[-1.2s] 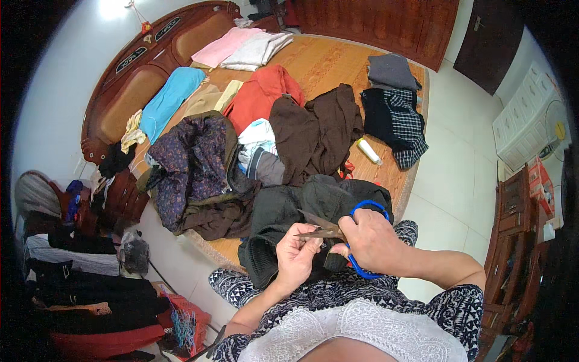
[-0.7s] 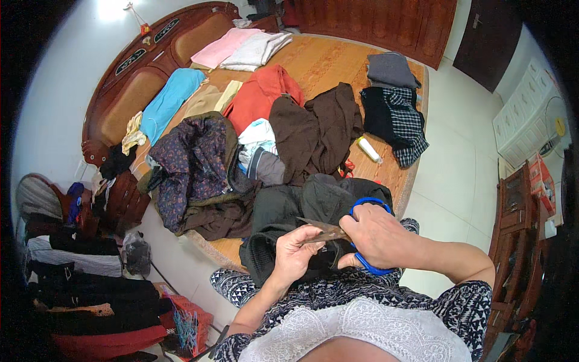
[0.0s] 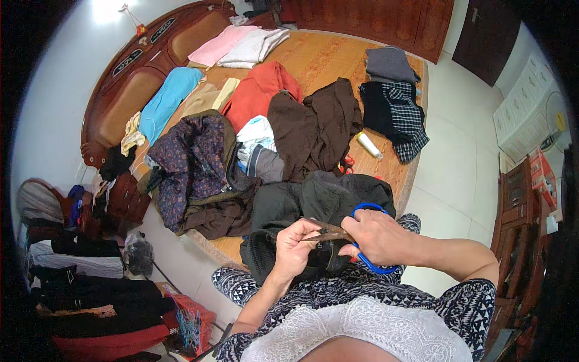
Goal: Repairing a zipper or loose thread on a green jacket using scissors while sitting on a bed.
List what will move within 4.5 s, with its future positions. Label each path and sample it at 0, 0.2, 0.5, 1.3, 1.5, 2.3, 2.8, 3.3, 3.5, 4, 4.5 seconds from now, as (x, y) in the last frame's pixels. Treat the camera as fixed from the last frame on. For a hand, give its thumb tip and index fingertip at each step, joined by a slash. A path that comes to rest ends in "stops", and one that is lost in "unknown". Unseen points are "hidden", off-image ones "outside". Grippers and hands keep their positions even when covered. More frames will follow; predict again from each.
blue-handled scissors: (349, 236) (348, 236) (348, 234) (349, 236) (349, 236) (360, 218) (340, 223) (339, 205) (377, 172) (387, 177) (384, 185)
dark green jacket: (315, 214) (315, 214) (317, 213) (320, 214) (321, 214) (318, 219) (316, 218) (320, 225) (318, 223) (313, 225) (305, 235)
small metal zipper slider: hidden hidden hidden hidden hidden hidden hidden hidden hidden (267, 220) (253, 233)
left hand: (323, 233)/(323, 233) (323, 233)/(323, 233) (323, 235)/(324, 235) (325, 235)/(325, 235) (327, 237)/(324, 236) (317, 230)/(318, 226) (313, 228)/(315, 224) (291, 221)/(294, 217) (273, 219)/(276, 215) (260, 222)/(260, 215) (249, 234)/(249, 230)
right hand: (346, 255)/(355, 231) (344, 251)/(353, 232) (348, 248)/(354, 228) (357, 242)/(355, 231) (356, 244)/(355, 232) (344, 232)/(349, 216) (323, 233)/(324, 218) (325, 204)/(335, 186) (375, 173)/(378, 164) (386, 175)/(388, 172) (289, 230)/(270, 222)

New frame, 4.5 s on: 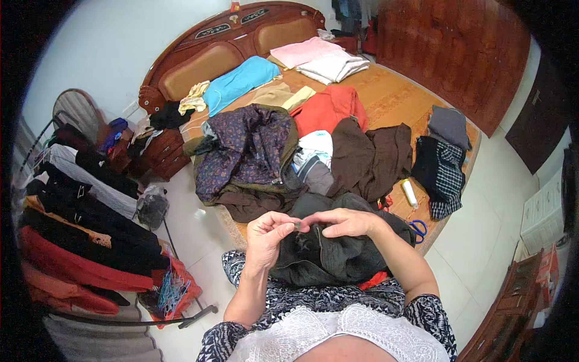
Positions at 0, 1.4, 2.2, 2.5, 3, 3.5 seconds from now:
dark green jacket: (339, 244) (348, 247) (355, 245) (351, 247) stops
small metal zipper slider: (298, 225) (339, 223) (342, 216) (330, 211) (315, 214) (318, 213)
left hand: (294, 224)/(295, 221) (336, 220)/(338, 216) (342, 215)/(342, 214) (329, 209)/(330, 208) (310, 211)/(311, 214) (313, 211)/(312, 215)
right hand: (327, 235)/(310, 224) (341, 229)/(337, 229) (341, 222)/(341, 227) (341, 226)/(338, 228) (330, 218)/(332, 224) (327, 219)/(330, 225)

